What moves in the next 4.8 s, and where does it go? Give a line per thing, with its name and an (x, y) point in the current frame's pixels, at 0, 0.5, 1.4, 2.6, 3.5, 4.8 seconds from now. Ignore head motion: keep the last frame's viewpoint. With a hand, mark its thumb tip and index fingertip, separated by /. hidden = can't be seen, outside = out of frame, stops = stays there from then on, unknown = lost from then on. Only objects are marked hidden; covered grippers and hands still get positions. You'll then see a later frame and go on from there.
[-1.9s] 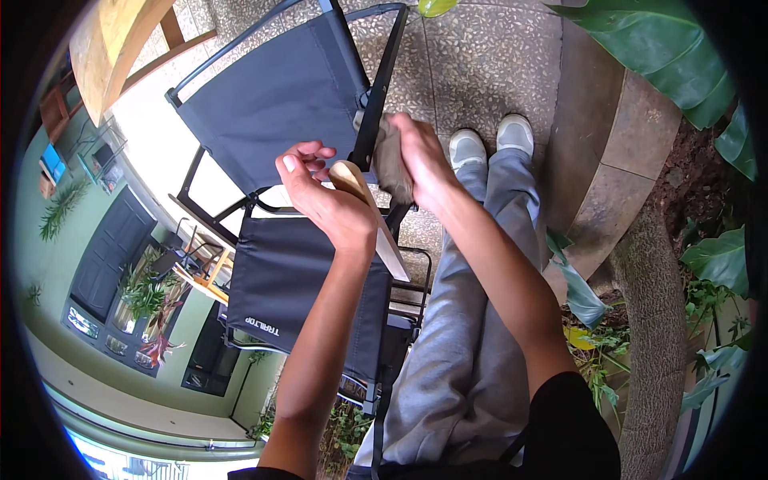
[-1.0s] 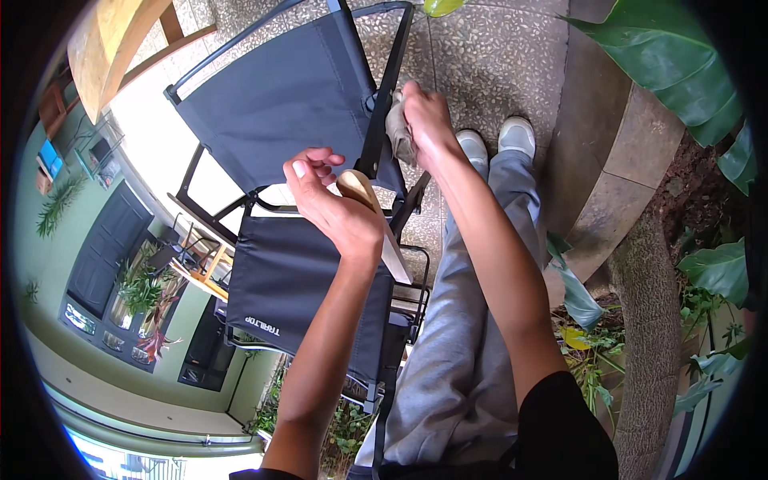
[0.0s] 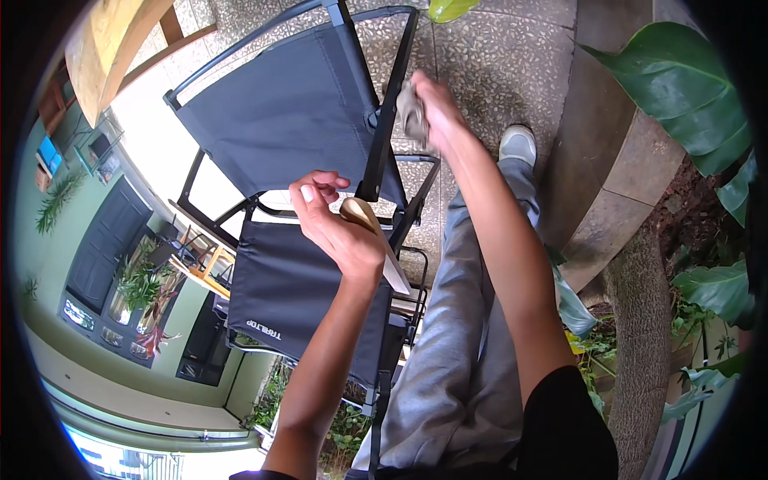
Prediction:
grey-brown cleaning cloth: (412, 116) (416, 98) (402, 154) (410, 223) (402, 227) (428, 234)
left hand: (298, 189)/(333, 180) (299, 189)/(331, 184) (294, 179)/(331, 165) (300, 143)/(332, 140) (301, 140)/(335, 138) (340, 131)/(352, 134)
right hand: (407, 72)/(403, 88) (409, 67)/(402, 78) (401, 111)/(398, 138) (395, 194)/(387, 188) (392, 197)/(367, 166) (415, 214)/(401, 205)

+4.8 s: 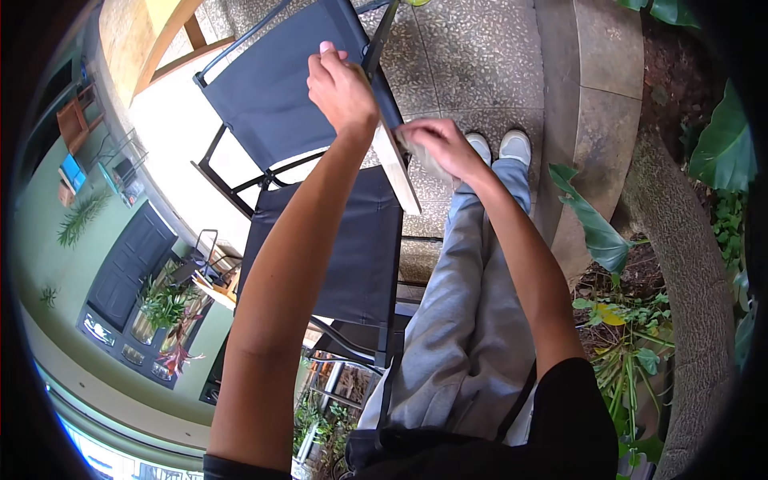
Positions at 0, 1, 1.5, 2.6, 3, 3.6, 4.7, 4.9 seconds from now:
grey-brown cleaning cloth: (426, 156) (427, 171) (434, 147) (445, 145) (407, 178) (443, 145) (407, 176) (419, 160)
left hand: (330, 48)/(343, 60) (352, 51)/(356, 64) (334, 54)/(350, 65) (336, 58)/(350, 71) (333, 63)/(349, 74) stops
right hand: (409, 134)/(396, 132) (405, 140)/(397, 139) (425, 126)/(423, 124) (434, 125)/(435, 128) (397, 151)/(388, 150) (434, 124)/(435, 128) (404, 172)/(398, 155) (416, 161)/(416, 143)

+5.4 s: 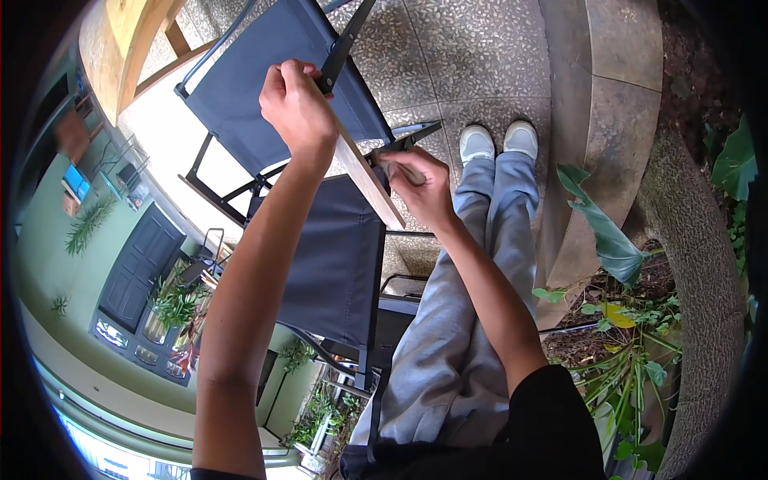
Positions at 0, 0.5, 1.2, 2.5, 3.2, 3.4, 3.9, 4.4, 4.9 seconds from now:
grey-brown cleaning cloth: (404, 175) (390, 186) (425, 166) (427, 170) (432, 179) (418, 171) (424, 184) (426, 164) (424, 170)
right hand: (392, 172)/(382, 159) (386, 176)/(376, 162) (421, 136)/(417, 129) (431, 144)/(421, 140) (427, 166)/(416, 158) (418, 168)/(410, 148) (424, 173)/(417, 158) (432, 135)/(421, 127) (419, 146)/(411, 133)

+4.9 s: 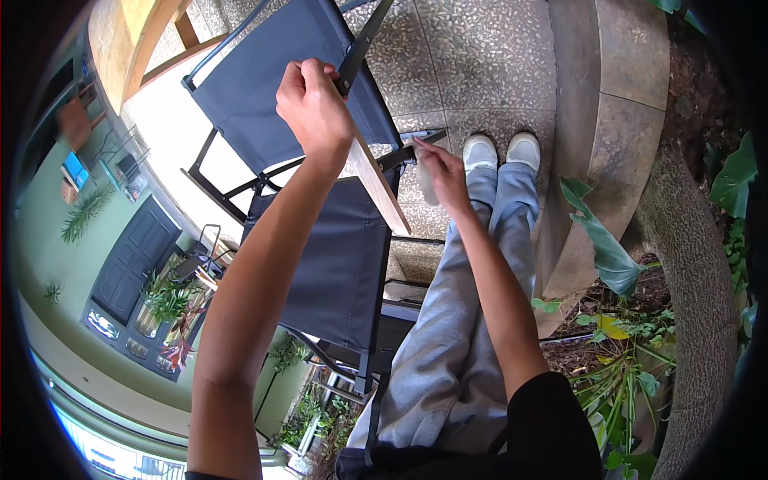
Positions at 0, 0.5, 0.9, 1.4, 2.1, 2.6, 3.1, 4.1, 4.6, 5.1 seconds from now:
grey-brown cleaning cloth: (427, 178) (430, 178) (425, 180) (412, 174) (419, 178) (411, 195) (403, 212) (404, 207) (413, 184) (414, 177)
left hand: (311, 63)/(332, 73) (307, 64)/(328, 76) (306, 68)/(326, 78) (292, 76)/(315, 84) (291, 72)/(314, 81) (309, 64)/(330, 73) (304, 66)/(326, 76) (307, 65)/(327, 75) stops
right hand: (424, 154)/(416, 140) (432, 156)/(426, 141) (431, 159)/(429, 144) (419, 150)/(415, 146) (420, 145)/(411, 151) (409, 161)/(398, 171) (388, 197)/(383, 188) (391, 185)/(385, 177) (409, 166)/(411, 160) (406, 166)/(409, 157)

